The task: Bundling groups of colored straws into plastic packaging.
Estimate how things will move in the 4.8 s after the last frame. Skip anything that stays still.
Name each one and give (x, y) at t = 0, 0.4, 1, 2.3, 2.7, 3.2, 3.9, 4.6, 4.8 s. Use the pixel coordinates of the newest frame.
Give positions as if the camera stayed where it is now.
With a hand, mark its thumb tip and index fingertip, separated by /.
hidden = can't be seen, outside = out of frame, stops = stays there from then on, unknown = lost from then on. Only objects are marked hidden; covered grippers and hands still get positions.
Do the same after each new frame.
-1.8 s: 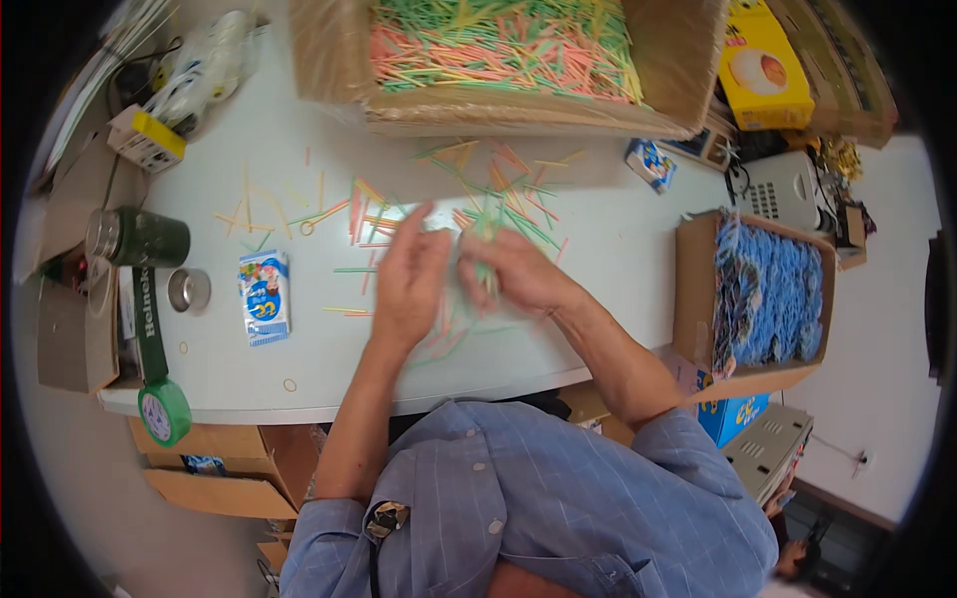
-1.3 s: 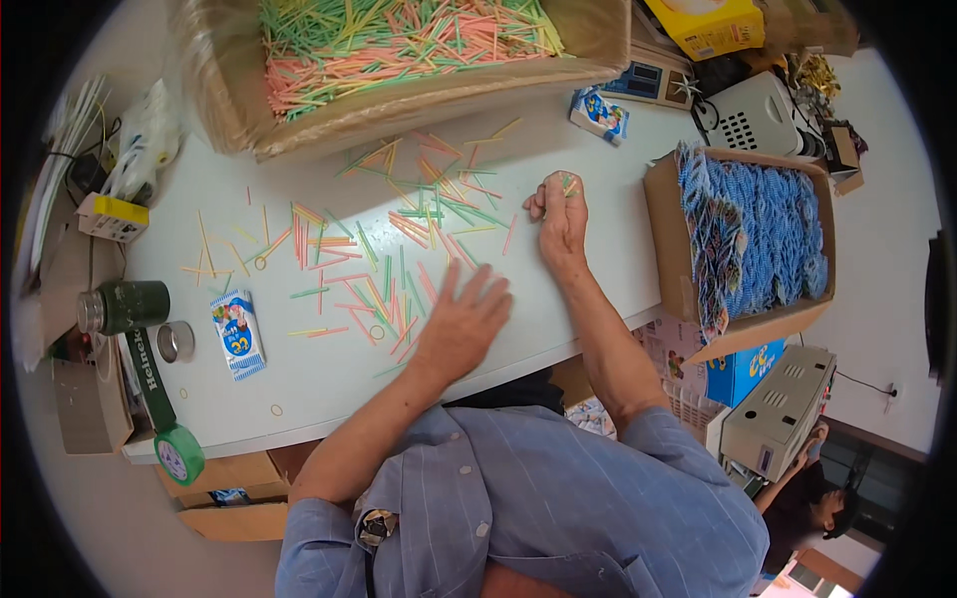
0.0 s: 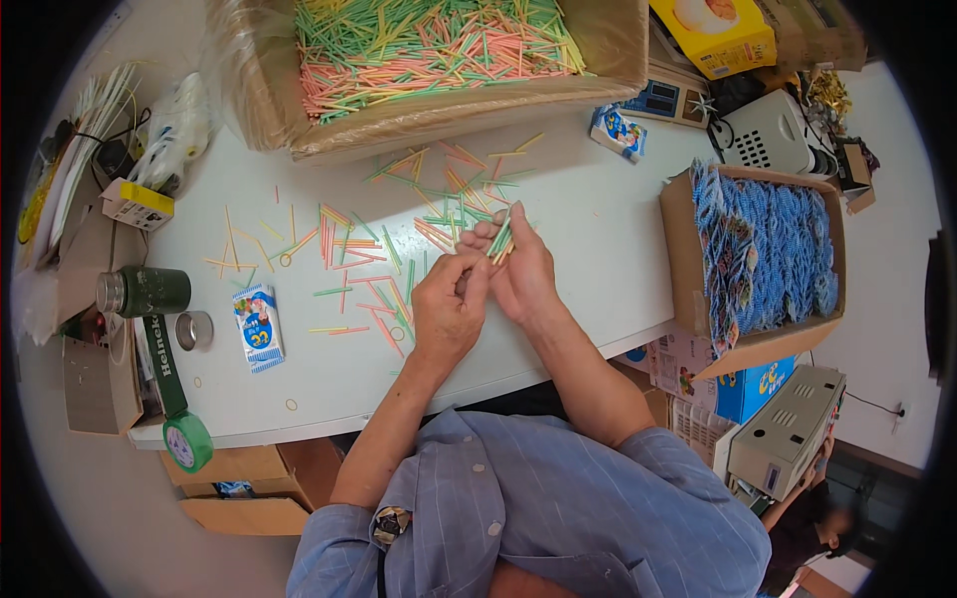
bundle of colored straws: (502, 239) (544, 221) (570, 226) (577, 223) (584, 225) (448, 250) (405, 282) (393, 301) (396, 302)
blue printed plastic packet: (259, 327) (259, 327) (266, 319) (231, 326) (243, 326) (394, 327) (411, 338) stops
left hand: (483, 264)/(480, 262) (477, 269)/(465, 256) (260, 312)/(245, 323) (221, 339)/(228, 336) (239, 328)/(245, 323) (378, 329)/(386, 329) (395, 345)/(407, 344) (394, 333)/(396, 312) (396, 333)/(392, 308)
right hand: (523, 205)/(498, 219) (526, 210)/(506, 214) (565, 212)/(553, 213) (572, 211)/(560, 209) (586, 207)/(570, 206) (471, 207)/(437, 226) (409, 248)/(385, 268) (388, 276)/(361, 298) (392, 266)/(359, 290)

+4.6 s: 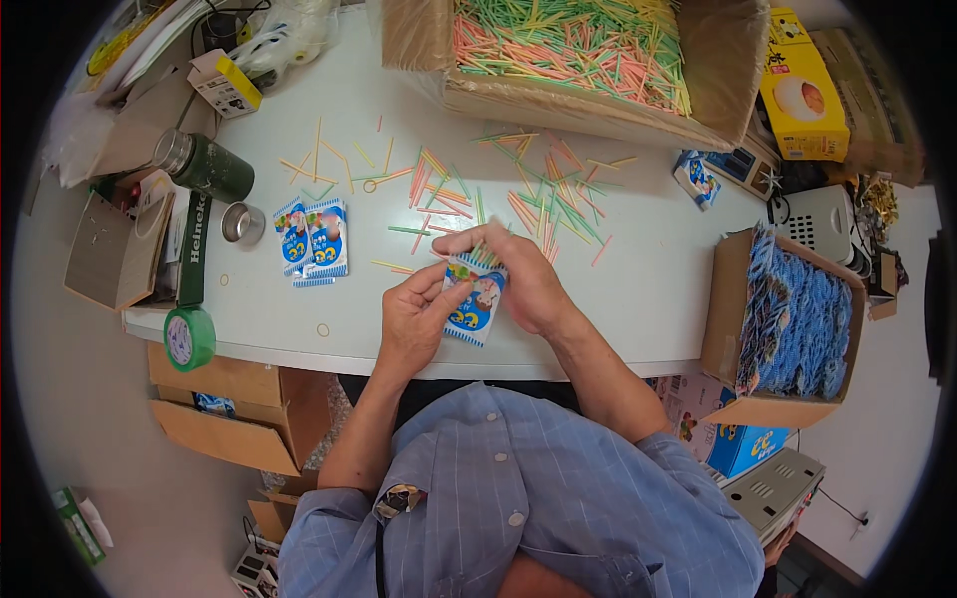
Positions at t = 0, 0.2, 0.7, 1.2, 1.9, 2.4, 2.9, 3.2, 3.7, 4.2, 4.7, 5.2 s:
blue printed plastic packet: (473, 300) (474, 297) (474, 280) (528, 277) (656, 298) stops
blue printed plastic packet: (293, 236) (293, 236) (293, 236) (293, 236) (292, 235) (280, 238) (281, 243) (280, 243) (278, 242) (364, 149) (399, 198) (404, 227)
bundle of colored straws: hidden hidden hidden hidden hidden hidden hidden hidden (552, 29) (516, 169) (537, 203) (515, 189)
left hand: (466, 287)/(471, 269) (466, 288)/(467, 265) (463, 286)/(459, 260) (410, 284)/(403, 269) (293, 235)/(280, 244) (269, 241)/(277, 237) (270, 247)/(281, 245) (270, 248)/(281, 246) (268, 247)/(278, 244) (348, 149)/(369, 138) (389, 190)/(397, 181) (395, 213)/(403, 209)
right hand: (489, 229)/(451, 242) (491, 222)/(447, 235) (480, 293)/(474, 262) (519, 281)/(512, 267) (657, 269)/(680, 252) (574, 50)/(574, 38) (534, 28)/(528, 13) (541, 40)/(540, 30) (546, 26)/(553, 23) (516, 164)/(511, 195) (510, 212)/(500, 224) (502, 186)/(500, 186)

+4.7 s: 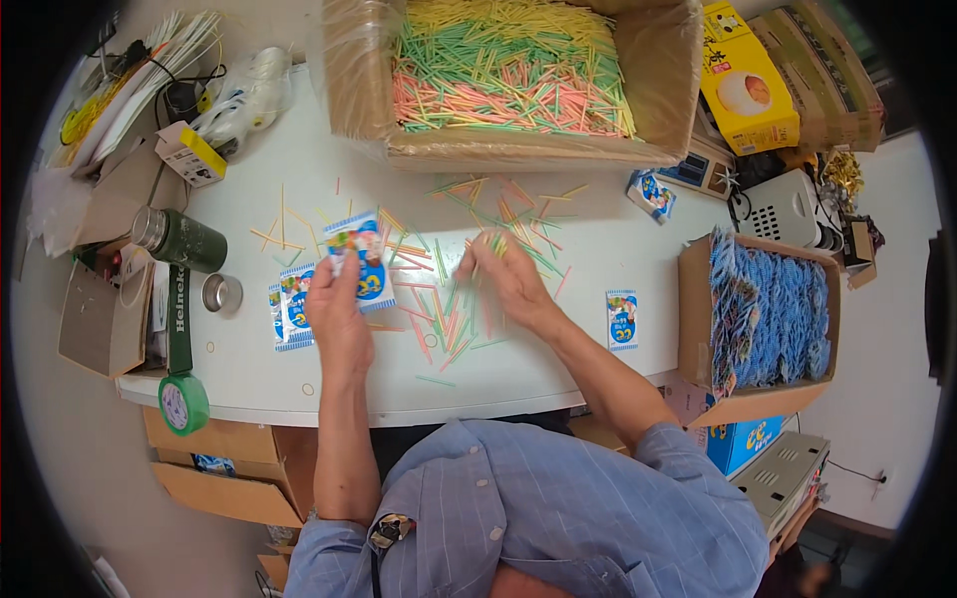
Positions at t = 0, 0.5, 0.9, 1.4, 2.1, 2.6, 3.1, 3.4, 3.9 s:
blue printed plastic packet: (360, 263) (369, 289) (412, 311) (421, 317) (432, 319) (600, 319) stops
bundle of colored straws: (493, 248) (472, 236) (460, 235) (437, 265) hidden hidden hidden hidden hidden
blue printed plastic packet: (299, 303) (299, 303) (299, 303) (299, 303) (299, 303) (300, 303) (298, 297) (265, 305) (286, 303)
left hand: (352, 254)/(358, 244) (361, 274)/(368, 269) (404, 301)/(413, 296) (417, 308)/(427, 301) (405, 296)/(407, 298) (299, 296)/(282, 302) (277, 297)/(272, 291) (252, 311)/(269, 310) (267, 306)/(286, 306)
right hand: (468, 260)/(461, 273) (459, 234)/(458, 233) (479, 203)/(459, 206) (450, 235)/(432, 243) (430, 314)/(425, 285) (604, 304)/(615, 285) (574, 77)/(580, 78) (591, 88)/(592, 85) (571, 102)/(577, 94)

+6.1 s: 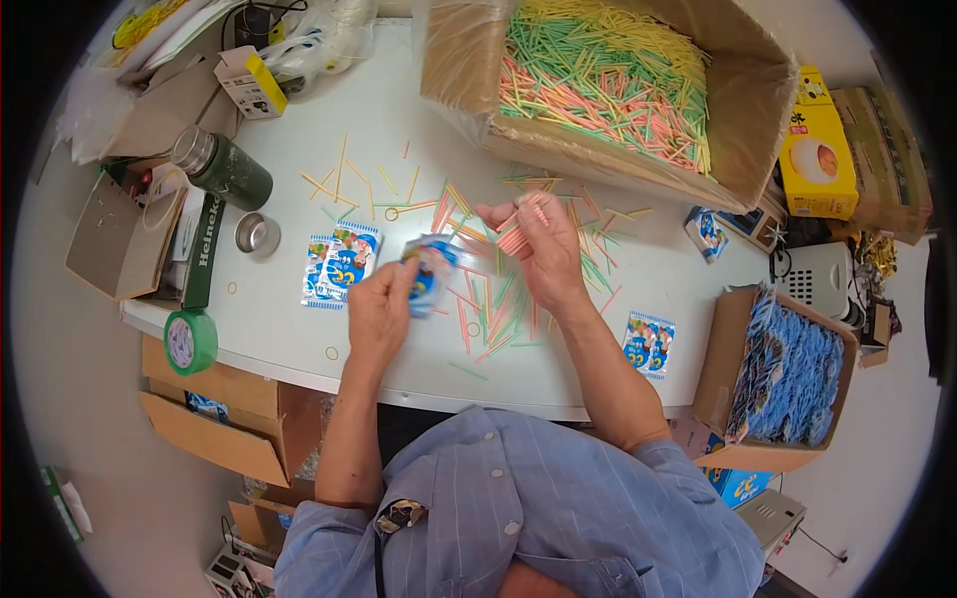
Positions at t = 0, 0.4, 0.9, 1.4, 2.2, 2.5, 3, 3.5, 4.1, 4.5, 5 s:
blue printed plastic packet: (429, 274) (372, 250) (460, 296) (474, 312) (470, 307) (537, 317) (631, 341) stops
bundle of colored straws: (520, 229) (524, 235) (524, 223) (504, 249) (468, 265) hidden hidden hidden hidden hidden hidden
blue printed plastic packet: hidden (380, 251) (380, 251) (380, 251) (380, 251) (380, 251) (392, 247) (393, 241) (371, 250) (476, 232) (382, 248)
bundle of colored straws: hidden hidden hidden hidden hidden hidden hidden hidden (692, 104) (564, 247) (517, 237)
left hand: (414, 267)/(415, 279) (365, 259)/(363, 252) (451, 293)/(461, 294) (468, 304)/(478, 310) (468, 295)/(465, 278) (427, 266)/(408, 246) (376, 246)/(360, 239) (371, 246)/(363, 248) (342, 253)/(353, 258) (424, 204)/(447, 203) (362, 243)/(375, 235)
right hand: (529, 205)/(516, 201) (531, 210)/(517, 207) (544, 191)/(528, 188) (525, 218)/(508, 215) (484, 284)/(471, 237) (557, 301)/(550, 289) (661, 303)/(669, 293) (667, 132)/(671, 122) (687, 103)/(690, 109) (578, 241)/(568, 270) (500, 239)/(492, 244)

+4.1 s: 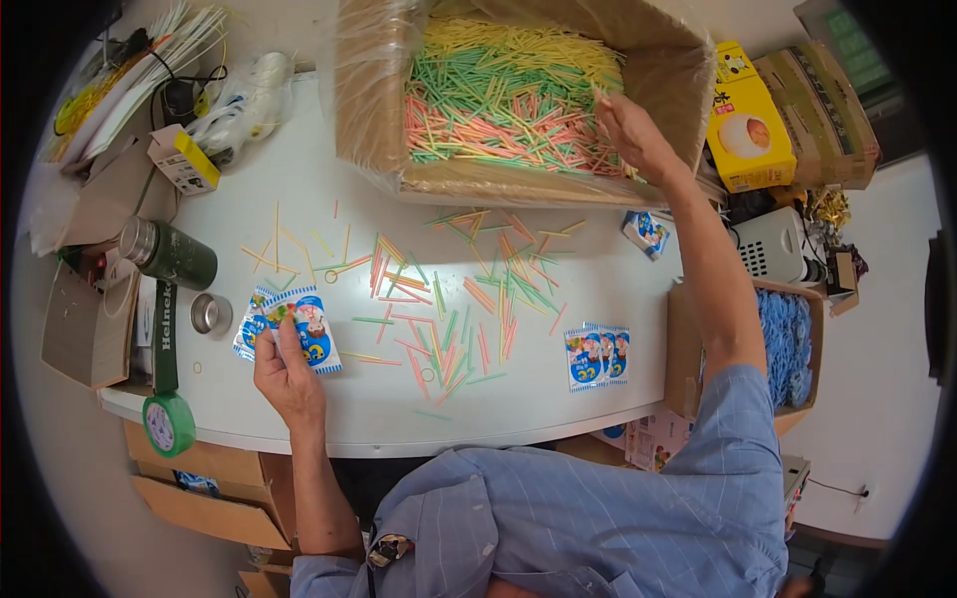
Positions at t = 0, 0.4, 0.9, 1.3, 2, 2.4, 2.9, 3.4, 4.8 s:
blue printed plastic packet: (304, 332) (365, 314) (316, 325) (338, 336) (406, 378) (409, 382) (413, 374) (405, 373) (586, 353)
bundle of colored straws: (604, 108) (486, 288) (448, 280) (453, 251) (429, 287) (420, 318) (423, 313) (403, 321) hidden
left hand: (287, 327)/(298, 329) (346, 274)/(368, 268) (303, 314)/(314, 303) (329, 317)/(330, 304) (414, 354)/(423, 356) (418, 359)/(426, 357) (415, 352)/(424, 347) (407, 341)/(412, 326) (262, 328)/(237, 318)
right hand: (598, 108)/(603, 112) (498, 280)/(496, 308) (432, 286)/(426, 291) (440, 252)/(434, 252) (443, 259)/(421, 276) (426, 289)/(409, 307) (422, 293)/(407, 303) (421, 304)/(389, 302) (588, 353)/(590, 350)

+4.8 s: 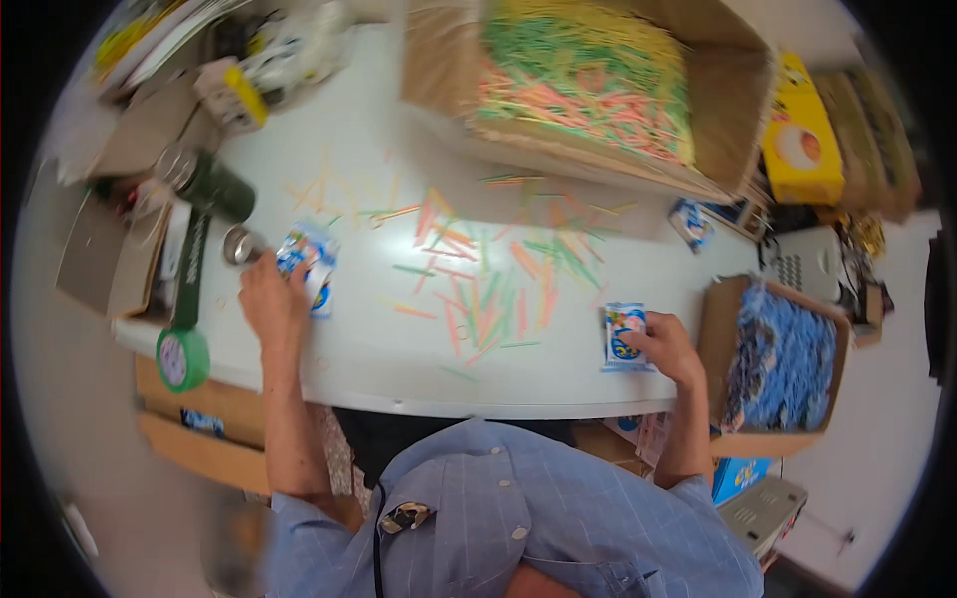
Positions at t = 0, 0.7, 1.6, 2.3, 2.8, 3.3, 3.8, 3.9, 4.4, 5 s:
blue printed plastic packet: (304, 262) (312, 268) (304, 266) (265, 246) (493, 281) (350, 249) (324, 270) (321, 274) (329, 261) (457, 211)
bundle of colored straws: hidden hidden (638, 122) (655, 129) (487, 350) (492, 272) (439, 211) (437, 215) (464, 208) (458, 276)
left hand: (298, 266)/(273, 254) (290, 263)/(285, 272) (279, 281)/(274, 271) (247, 261)/(260, 246) (468, 277)/(478, 286) (325, 255)/(340, 248) (306, 278)/(320, 270) (308, 278)/(323, 271) (315, 265)/(330, 258) (437, 200)/(452, 207)
right hand: (625, 337)/(627, 334) (657, 139)/(654, 131) (637, 133)/(634, 123) (650, 110)/(641, 129) (456, 323)/(461, 348) (478, 253)/(481, 271) (437, 210)/(452, 210) (432, 221)/(449, 221) (457, 200)/(464, 210) (441, 243)/(434, 264)

